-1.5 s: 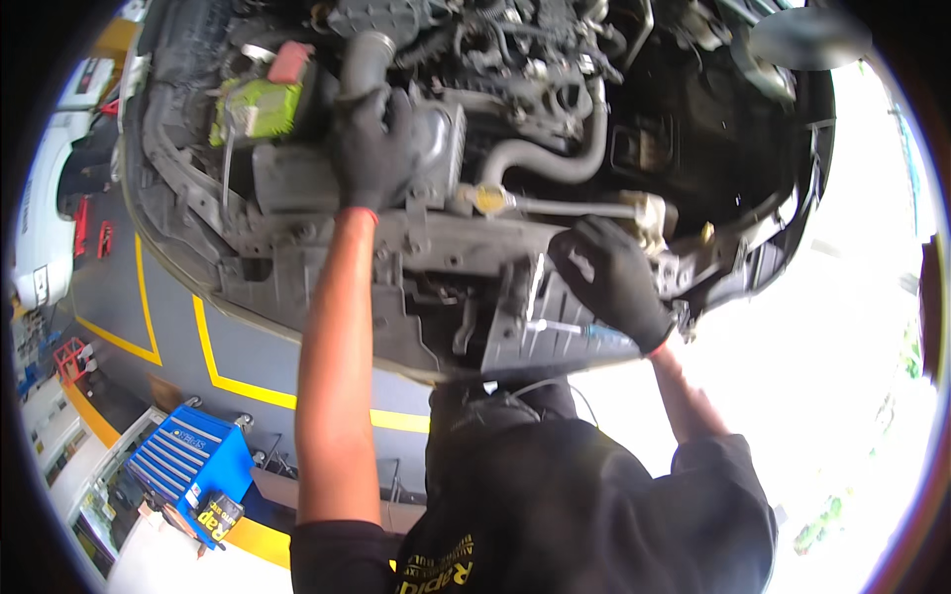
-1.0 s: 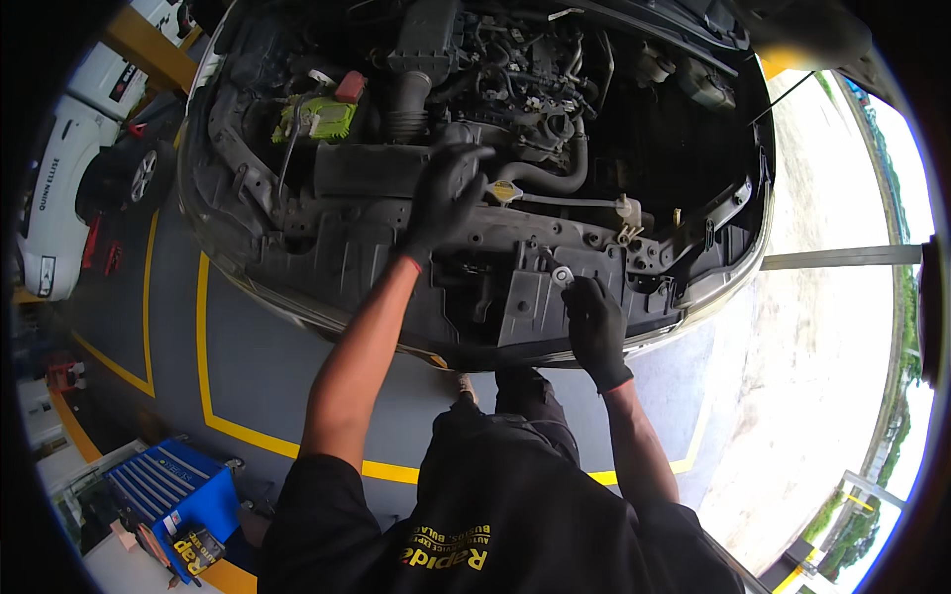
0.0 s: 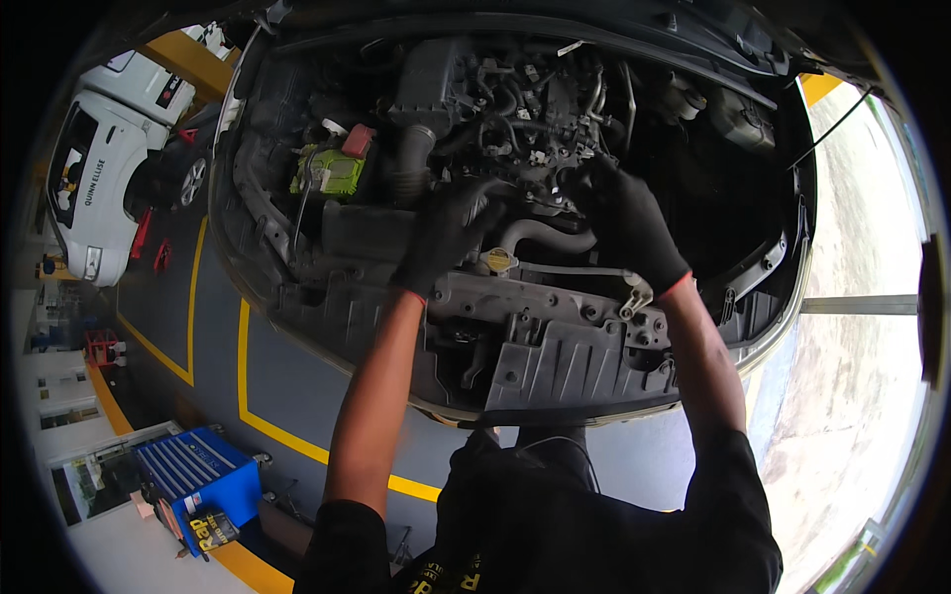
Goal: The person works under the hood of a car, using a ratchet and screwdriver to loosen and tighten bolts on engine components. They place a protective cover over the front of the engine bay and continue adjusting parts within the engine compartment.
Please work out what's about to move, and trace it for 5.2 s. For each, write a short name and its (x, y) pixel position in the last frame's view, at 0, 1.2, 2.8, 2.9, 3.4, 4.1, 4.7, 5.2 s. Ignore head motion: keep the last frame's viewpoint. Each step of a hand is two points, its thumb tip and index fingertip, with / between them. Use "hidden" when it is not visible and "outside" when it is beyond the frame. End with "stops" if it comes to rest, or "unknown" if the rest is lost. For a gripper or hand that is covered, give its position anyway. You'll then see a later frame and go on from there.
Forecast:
ratchet wrench with blue handle: (587, 190) hidden hidden hidden (583, 127) (619, 95) (604, 89) (596, 80)
left hand: (498, 202)/(496, 179) (418, 175)/(412, 176) (565, 95)/(568, 94) (560, 95)/(560, 93) (555, 93)/(549, 91) (568, 92)/(562, 90) (566, 96)/(555, 93) (568, 89)/(553, 92)
right hand: (572, 194)/(581, 180) (543, 93)/(538, 80) (575, 94)/(577, 88) (569, 95)/(568, 86) (551, 115)/(553, 110) (595, 92)/(594, 91) (573, 89)/(574, 61) (577, 90)/(573, 63)

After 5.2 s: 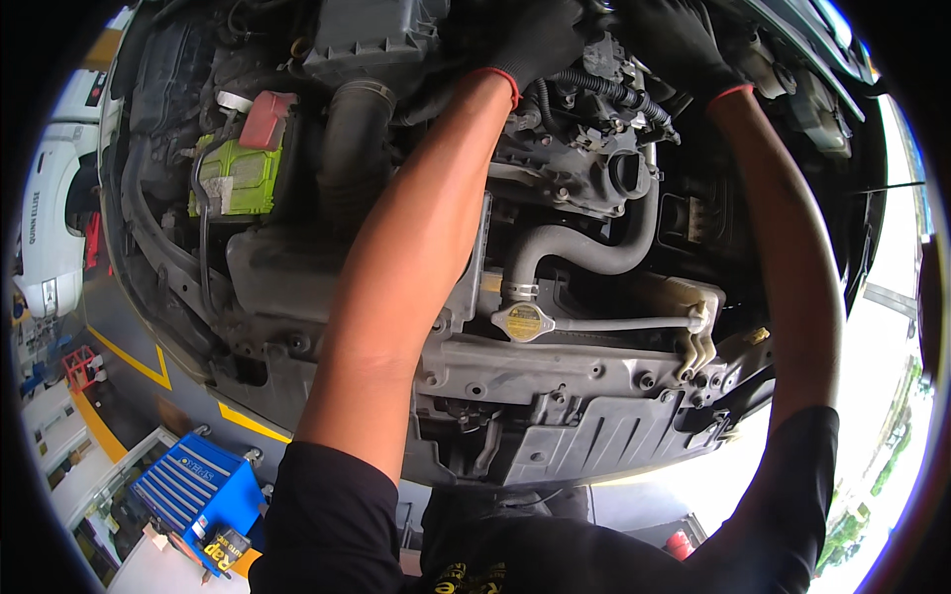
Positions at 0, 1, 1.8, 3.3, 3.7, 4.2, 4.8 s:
ratchet wrench with blue handle: (654, 18) (641, 5) (657, 14) (638, 393) (639, 386) (581, 398) (354, 59)
left hand: (604, 24)/(576, 24) (598, 35)/(576, 28) (578, 37)/(583, 30) (322, 232)/(314, 206) (339, 486)/(345, 479) (275, 445)/(285, 420) (309, 88)/(325, 66)
right hand: (622, 27)/outside (609, 28)/outside (606, 28)/outside (591, 381)/(608, 368) (593, 370)/(608, 358) (546, 393)/(562, 369) (282, 73)/(317, 60)

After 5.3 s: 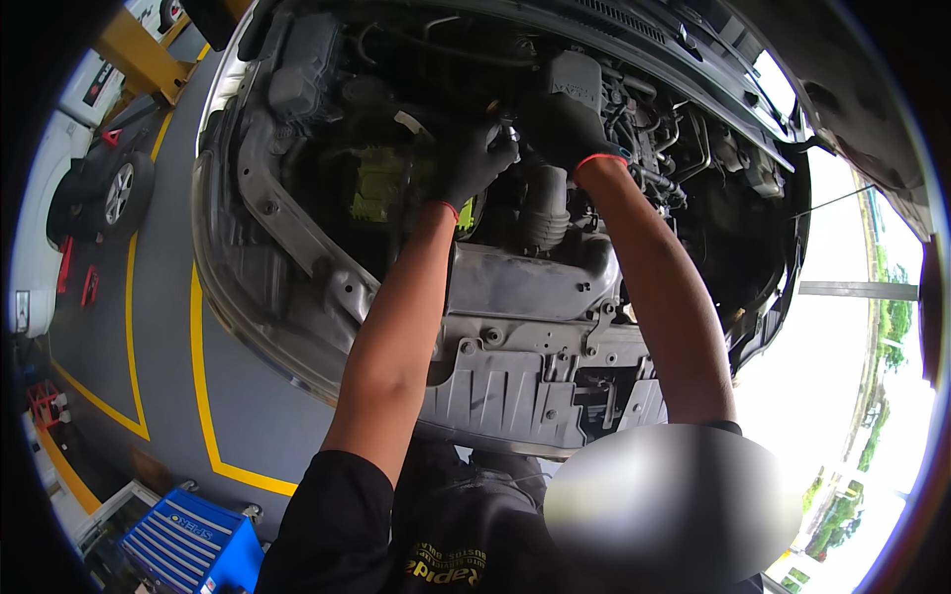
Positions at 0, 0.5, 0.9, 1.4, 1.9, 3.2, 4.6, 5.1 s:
ratchet wrench with blue handle: (553, 141) (549, 144) (546, 127) (534, 168) (523, 179) (545, 139) (570, 130) (560, 133)
right hand: (523, 122)/(527, 118) (515, 124)/(514, 107) (505, 121)/(504, 113) (501, 188)/(509, 173) (526, 182)/(527, 173) (515, 158)/(520, 146) (529, 140)/(536, 129) (520, 138)/(527, 121)

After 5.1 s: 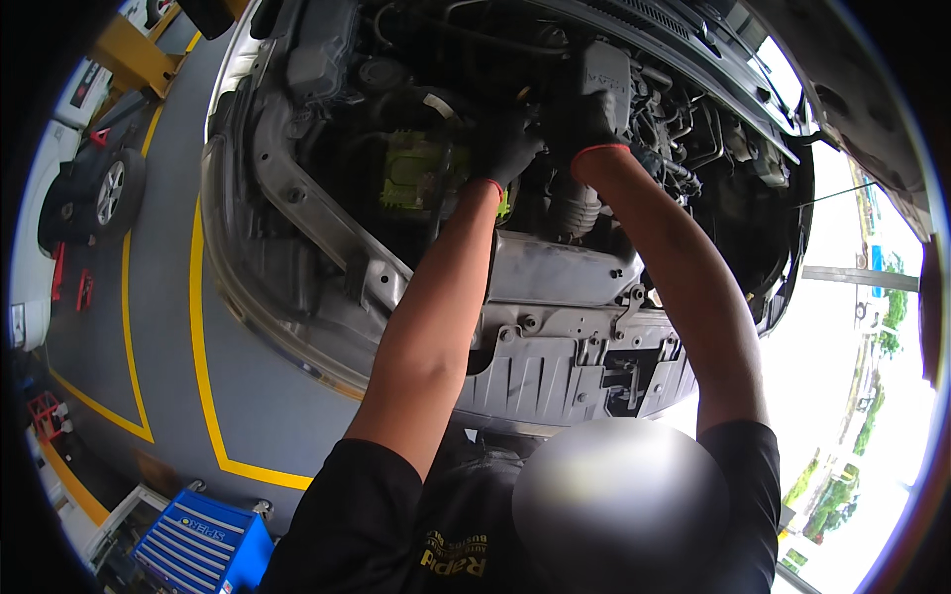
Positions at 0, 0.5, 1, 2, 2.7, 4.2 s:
ratchet wrench with blue handle: (582, 122) (567, 124) (590, 99) (594, 99) (568, 92) (558, 116)
left hand: (538, 131)/(530, 122) (514, 133)/(502, 115) (538, 133)/(531, 122) (556, 137)/(542, 129) (541, 138)/(524, 135) (541, 134)/(524, 129)
right hand: (545, 126)/(550, 108) (514, 115)/(524, 93) (539, 96)/(536, 75) (536, 104)/(541, 86) (519, 93)/(525, 80) (530, 117)/(531, 107)

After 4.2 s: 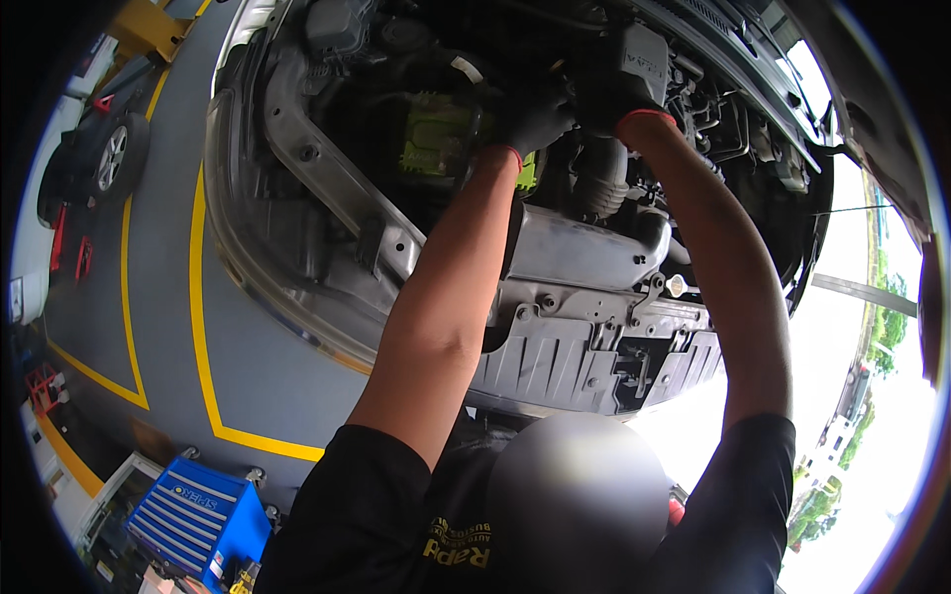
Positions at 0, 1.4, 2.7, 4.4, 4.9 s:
ratchet wrench with blue handle: (602, 98) (596, 141) (685, 227) (576, 312) (576, 312)
left hand: (583, 114)/(565, 107) (572, 115)/(559, 104) (580, 129)/(573, 119) (562, 120)/(552, 120) (598, 128)/(603, 115)
right hand: (574, 94)/(575, 85) (558, 109)/(563, 95) (662, 231)/(658, 216) (583, 141)/(603, 155) (606, 143)/(620, 148)

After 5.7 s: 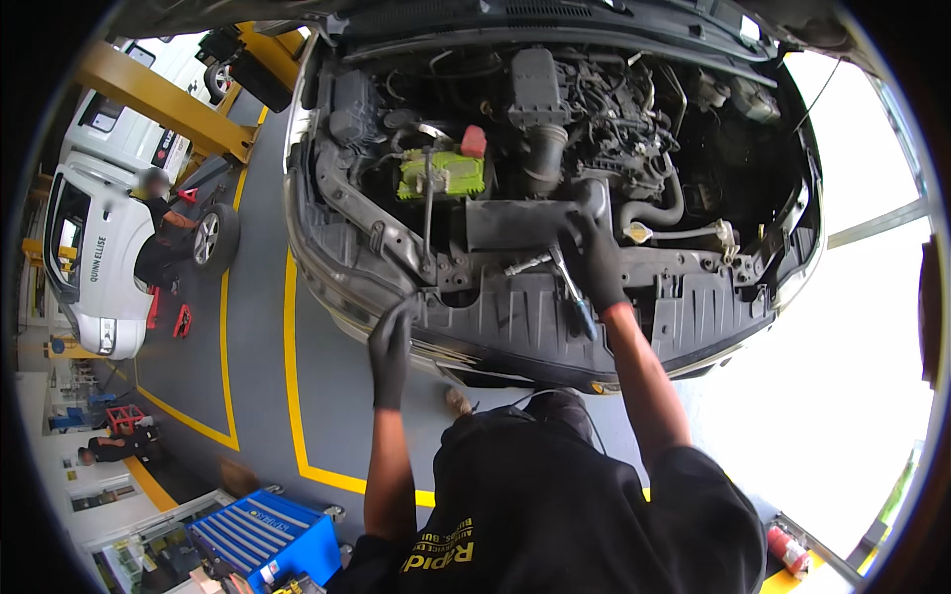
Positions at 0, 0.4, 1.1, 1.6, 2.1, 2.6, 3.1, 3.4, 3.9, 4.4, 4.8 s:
ratchet wrench with blue handle: (572, 290) (604, 271) (428, 238) (472, 87) (509, 80) (497, 85) (513, 82) (471, 102) (487, 99) (531, 114) (534, 105)
left hand: (402, 313)/(411, 298) (302, 420)/(312, 408) (351, 209)/(361, 176) (456, 69)/(466, 60) (494, 58)/(504, 46) (494, 58)/(498, 34) (498, 68)/(510, 55) (493, 63)/(496, 46) (474, 89)/(489, 81) (413, 79)/(436, 79) (412, 76)/(432, 75)
right hand: (561, 229)/(575, 213) (595, 274)/(608, 272) (421, 238)/(429, 221) (457, 101)/(471, 93) (515, 88)/(527, 85) (483, 95)/(493, 89) (502, 94)/(511, 81) (469, 80)/(476, 82) (481, 75)/(486, 75) (525, 79)/(528, 75) (532, 74)/(538, 74)

